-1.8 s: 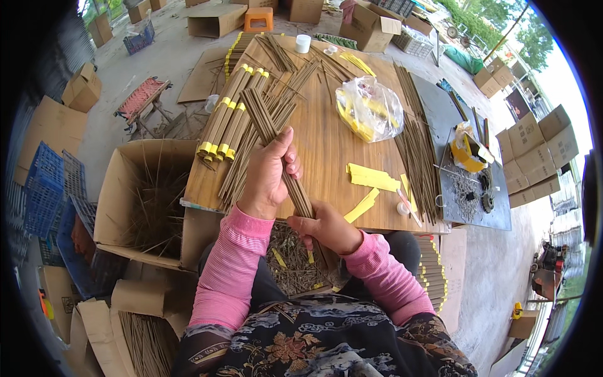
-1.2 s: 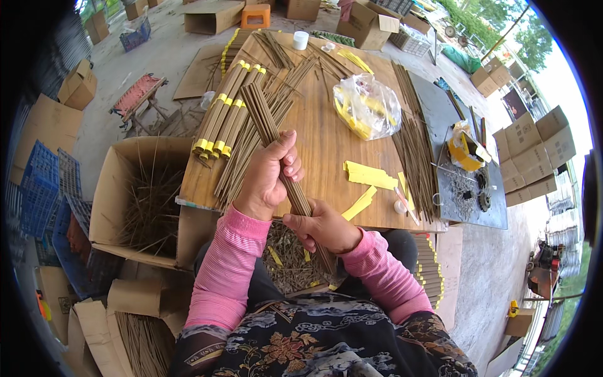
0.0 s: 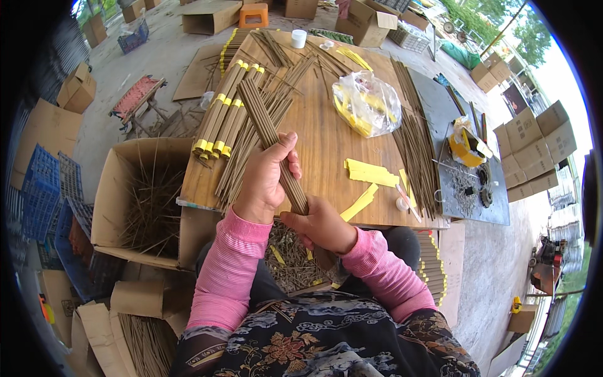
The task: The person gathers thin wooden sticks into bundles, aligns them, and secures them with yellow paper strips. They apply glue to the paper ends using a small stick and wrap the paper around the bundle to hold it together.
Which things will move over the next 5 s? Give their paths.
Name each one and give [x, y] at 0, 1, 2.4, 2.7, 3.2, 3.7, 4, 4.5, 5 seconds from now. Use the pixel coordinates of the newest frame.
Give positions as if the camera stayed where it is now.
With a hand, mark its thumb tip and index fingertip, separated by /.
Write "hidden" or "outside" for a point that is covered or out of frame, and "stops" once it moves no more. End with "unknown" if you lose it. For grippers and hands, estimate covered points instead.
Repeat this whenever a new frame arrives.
bundle of thin brown sticks: [287, 179] [250, 193] [241, 185] [240, 181] [244, 182] [248, 184] [243, 182] [214, 179] [197, 166]
small bunch of thin brown sticks: hidden hidden hidden hidden hidden hidden hidden [267, 203] [302, 151]
left hand: [288, 130]/[289, 138] [229, 145]/[236, 172] [233, 147]/[243, 166] [233, 146]/[243, 168] [240, 147]/[246, 164] [238, 147]/[246, 160] [229, 144]/[241, 157] [190, 144]/[200, 150] [190, 137]/[199, 155]
right hand: [283, 217]/[297, 223] [286, 252]/[297, 245] [270, 213]/[281, 202] [270, 214]/[279, 205] [273, 213]/[279, 207] [275, 210]/[278, 203] [280, 206]/[283, 201] [339, 236]/[340, 228] [303, 162]/[306, 166]

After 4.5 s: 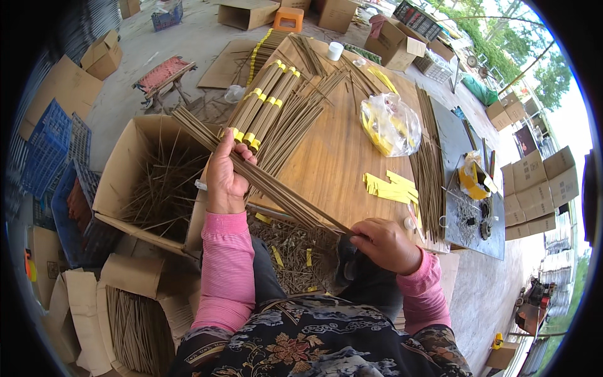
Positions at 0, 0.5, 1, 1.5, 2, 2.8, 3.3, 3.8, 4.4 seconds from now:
bundle of thin brown sticks: [243, 168] [238, 149] [294, 139] [334, 148] [316, 150] [304, 165] [297, 168] [284, 162] [245, 156]
small bunch of thin brown sticks: [297, 199] [328, 158] [307, 117] stops
left hand: [227, 129]/[234, 137] [238, 120]/[242, 139] [327, 135]/[315, 149] [361, 163]/[348, 168] [334, 138]/[331, 149] [317, 132]/[313, 149] [301, 129]/[298, 148] [289, 129]/[286, 149] [236, 115]/[242, 135]
right hand: [355, 241]/[357, 234] [326, 168]/[327, 173] [347, 153]/[337, 155] [360, 174]/[351, 174] [317, 214]/[315, 213] [302, 219]/[310, 229] [297, 220]/[306, 230] [286, 208]/[297, 219] [298, 159]/[307, 164]

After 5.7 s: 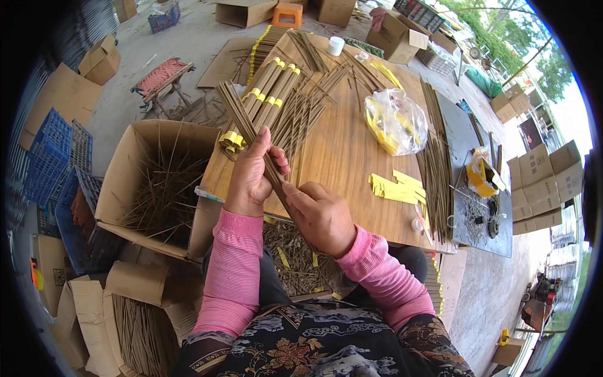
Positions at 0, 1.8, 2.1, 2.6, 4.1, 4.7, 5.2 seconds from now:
bundle of thin brown sticks: [269, 168] [282, 172] [277, 168] [244, 159] [261, 165] [274, 167] [270, 163]
left hand: [262, 126]/[266, 146] [278, 129]/[282, 149] [273, 128]/[274, 149] [228, 120]/[236, 140] [254, 126]/[258, 144] [277, 134]/[278, 142] [269, 129]/[273, 141]
right hand: [294, 204]/[289, 186] [289, 217]/[306, 231] [283, 218]/[296, 229] [302, 162]/[312, 166] [292, 206]/[285, 186] [275, 216]/[285, 222] [278, 216]/[292, 223]

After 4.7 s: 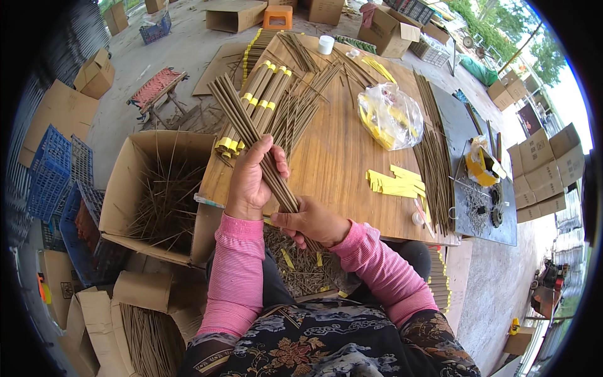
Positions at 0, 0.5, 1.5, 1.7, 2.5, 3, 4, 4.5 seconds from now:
bundle of thin brown sticks: [268, 170] [263, 166] [301, 161] [296, 164] [348, 238] [345, 239] [340, 239] [340, 243]
left hand: [268, 137]/[270, 145] [260, 133]/[265, 145] [346, 162]/[329, 166] [321, 146]/[315, 165] [368, 201]/[361, 226] [363, 196]/[357, 222] [357, 193]/[358, 218] [359, 195]/[354, 222]
right hand: [272, 218]/[282, 224] [275, 218]/[290, 224] [299, 202]/[304, 187] [303, 222]/[307, 214] [336, 283]/[340, 284] [335, 286]/[337, 284] [333, 291]/[335, 286] [334, 293]/[342, 295]

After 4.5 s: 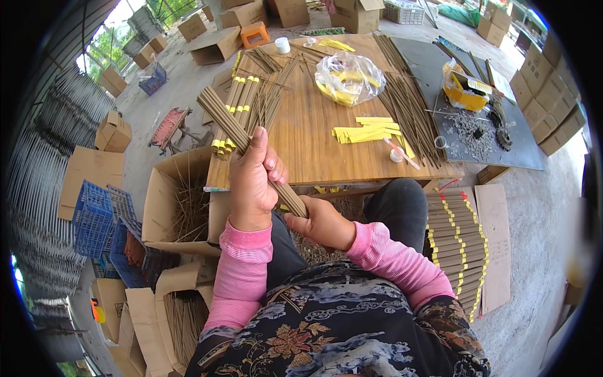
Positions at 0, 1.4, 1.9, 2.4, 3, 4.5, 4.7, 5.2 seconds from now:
bundle of thin brown sticks: [264, 170] [206, 175] [210, 171] [226, 170] [224, 168] [205, 171] [195, 155] [258, 129]
single thin brown stick: hidden hidden [270, 117] [241, 110] hidden hidden hidden hidden
left hand: [256, 130]/[263, 150] [184, 157]/[194, 165] [193, 153]/[204, 161] [207, 149]/[218, 157] [209, 149]/[223, 157] [188, 153]/[197, 161] [195, 137]/[203, 149] [279, 124]/[273, 134]
right hand: [285, 221]/[298, 225] [280, 177]/[287, 177] [279, 138]/[285, 140] [264, 149]/[257, 135] [248, 184]/[238, 172] [269, 142]/[273, 139] [280, 135]/[284, 133] [305, 156]/[307, 146]

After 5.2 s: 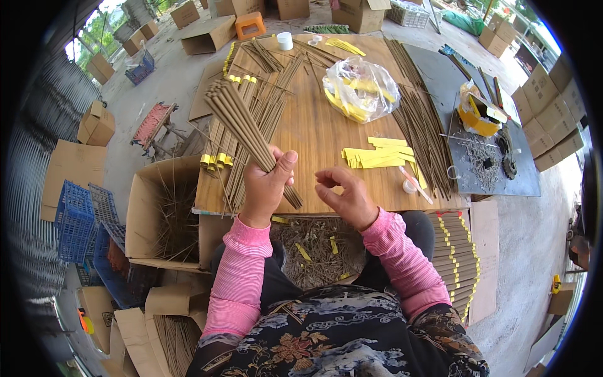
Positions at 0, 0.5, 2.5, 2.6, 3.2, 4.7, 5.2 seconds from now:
bundle of thin brown sticks: [264, 158] [263, 195] [253, 215] [253, 215] [253, 214] hidden hidden
left hand: [291, 155]/[282, 165] [241, 149]/[255, 166] [250, 194]/[264, 207] [250, 195]/[265, 207] [239, 185]/[257, 198] unknown
right hand: [317, 190]/[319, 176] [290, 244]/[296, 238] [293, 248]/[305, 234] [293, 248]/[305, 234] [292, 249]/[296, 238] [218, 167]/[233, 157] [221, 131]/[227, 133]

